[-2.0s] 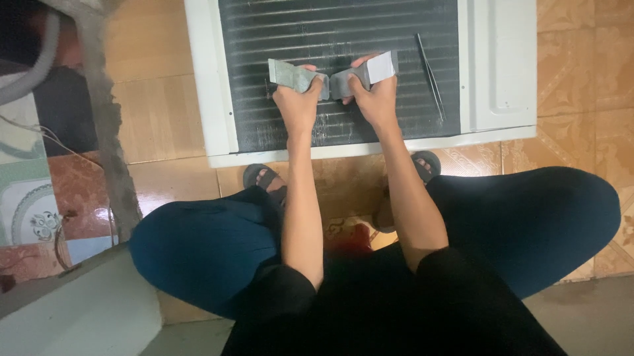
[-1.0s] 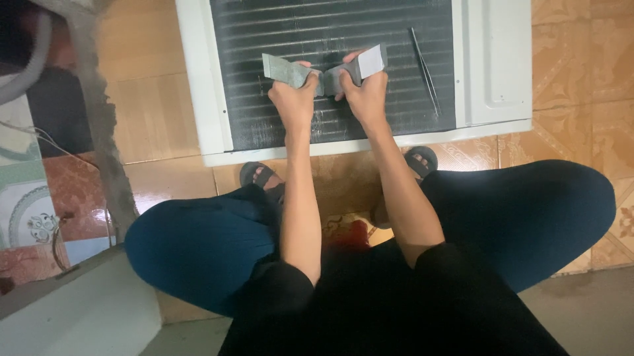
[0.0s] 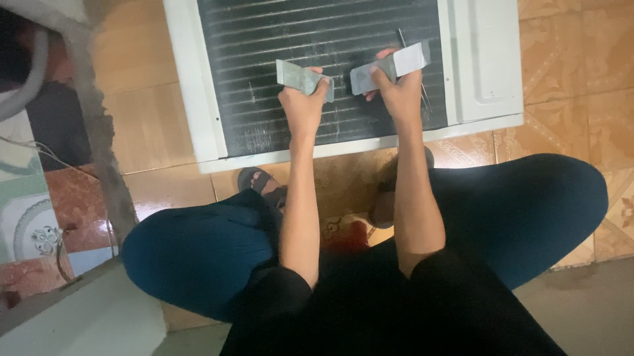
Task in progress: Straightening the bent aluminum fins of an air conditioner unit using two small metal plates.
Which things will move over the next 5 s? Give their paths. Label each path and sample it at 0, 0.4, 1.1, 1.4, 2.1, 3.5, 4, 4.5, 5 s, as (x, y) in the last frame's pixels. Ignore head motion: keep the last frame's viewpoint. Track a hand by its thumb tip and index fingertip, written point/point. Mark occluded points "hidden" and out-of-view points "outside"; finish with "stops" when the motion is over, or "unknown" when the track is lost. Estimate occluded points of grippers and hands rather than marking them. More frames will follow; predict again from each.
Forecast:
greenish-grey metal plate: (304, 80) (309, 83) (311, 81) (311, 81) (310, 79) (285, 70) (238, 24) (250, 38) (256, 45)
grey metal plate with white label: (389, 67) (380, 74) (379, 69) (378, 69) (373, 70) (407, 41) (362, 32) (359, 37) (351, 42)
left hand: (324, 82)/(322, 73) (330, 84)/(326, 75) (330, 79)/(326, 71) (330, 80)/(326, 71) (328, 79)/(326, 71) (305, 76)/(297, 57) (259, 26)/(253, 10) (269, 48)/(264, 28) (274, 41)/(272, 40)
right hand: (374, 73)/(379, 57) (364, 80)/(371, 64) (365, 73)/(370, 59) (365, 72)/(369, 59) (360, 76)/(365, 61) (392, 41)/(399, 26) (350, 34)/(349, 17) (349, 41)/(346, 25) (358, 29)/(335, 27)

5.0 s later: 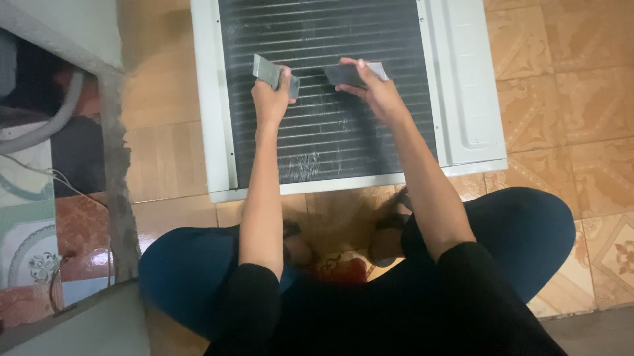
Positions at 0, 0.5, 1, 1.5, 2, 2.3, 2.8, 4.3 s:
greenish-grey metal plate: (274, 76) (286, 98) (290, 122) (296, 126) (304, 137) (307, 138) (307, 137) (320, 136)
grey metal plate with white label: (356, 73) (371, 82) (380, 100) (377, 120) (370, 131) (366, 136) (366, 135) (388, 125)
left hand: (290, 72)/(288, 73) (287, 90)/(292, 86) (281, 118)/(294, 118) (297, 114)/(300, 114) (322, 134)/(312, 132) (323, 137)/(316, 135) (322, 136)/(316, 134) (311, 123)/(331, 122)
right hand: (361, 62)/(342, 61) (374, 66)/(364, 70) (378, 84)/(373, 84) (377, 105)/(370, 105) (358, 132)/(361, 122) (350, 140)/(352, 131) (352, 139)/(353, 131) (395, 105)/(384, 107)

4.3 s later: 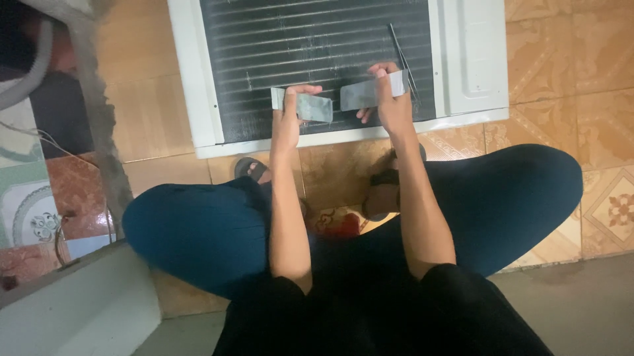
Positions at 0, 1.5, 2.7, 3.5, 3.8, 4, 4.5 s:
greenish-grey metal plate: (301, 105) (340, 102) (371, 99) (368, 83) (357, 87) (330, 96) (317, 105)
grey metal plate with white label: (373, 92) (444, 75) (455, 74) (461, 60) (446, 68) (421, 73) (388, 83)
long metal tweezers: (403, 62) (403, 62) (403, 62) (389, 60) stops
left hand: (291, 91)/(313, 90) (349, 91)/(354, 86) (379, 90)/(383, 85) (374, 74)/(379, 73) (364, 76)/(368, 76) (336, 85)/(339, 82) (321, 96)/(324, 94)
right hand: (381, 70)/(370, 71) (429, 74)/(437, 51) (446, 71)/(461, 67) (451, 60)/(455, 57) (439, 64)/(443, 58) (415, 68)/(416, 51) (374, 82)/(370, 74)

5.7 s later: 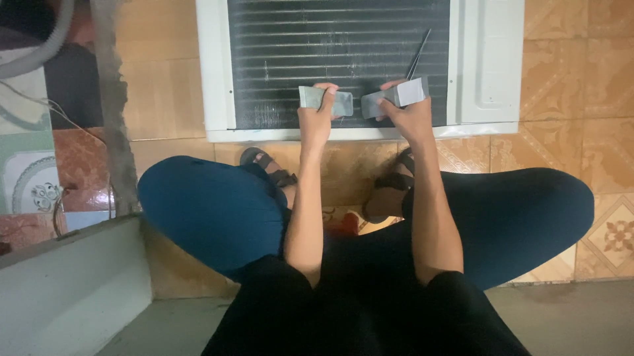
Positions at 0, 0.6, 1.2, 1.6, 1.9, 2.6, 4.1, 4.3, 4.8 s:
grey metal plate with white label: (394, 98) (389, 99) (381, 101) (380, 100) stops
right hand: (378, 102)/(380, 89) (373, 105)/(374, 90) (365, 106)/(365, 92) stops

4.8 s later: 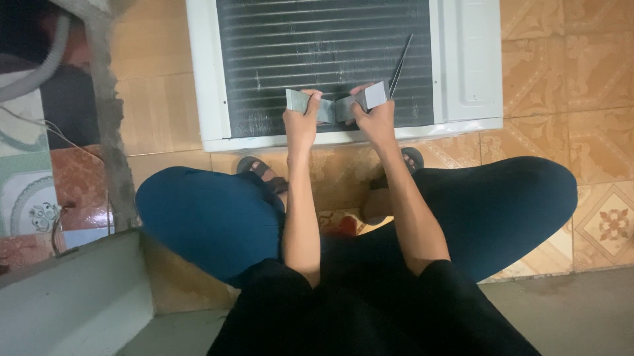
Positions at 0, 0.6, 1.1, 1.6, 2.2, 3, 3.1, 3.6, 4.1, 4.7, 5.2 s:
greenish-grey metal plate: (310, 106) (309, 104) (310, 104) (301, 95) (314, 59) (315, 67) (316, 67) (317, 68) (326, 64) stops
grey metal plate with white label: (362, 101) (357, 100) (365, 101) (387, 86) (376, 62) (376, 67) (375, 66) (375, 61) (373, 63) (370, 60) (378, 62)
left hand: (317, 96)/(321, 95) (316, 96)/(320, 95) (315, 96)/(320, 96) (307, 86)/(312, 86) (322, 52)/(324, 49) (322, 56)/(324, 57) (323, 57)/(324, 57) (325, 61)/(329, 60) (334, 57)/(337, 55) (332, 53)/(335, 51) (331, 53)/(335, 50)
right hand: (351, 106)/(349, 94) (348, 105)/(346, 96) (353, 106)/(352, 95) (375, 89)/(377, 77) (367, 67)/(367, 55) (364, 71)/(365, 57) (365, 72)/(365, 58) (369, 70)/(366, 51) (369, 70)/(366, 54) (364, 69)/(360, 53) (369, 70)/(371, 52)

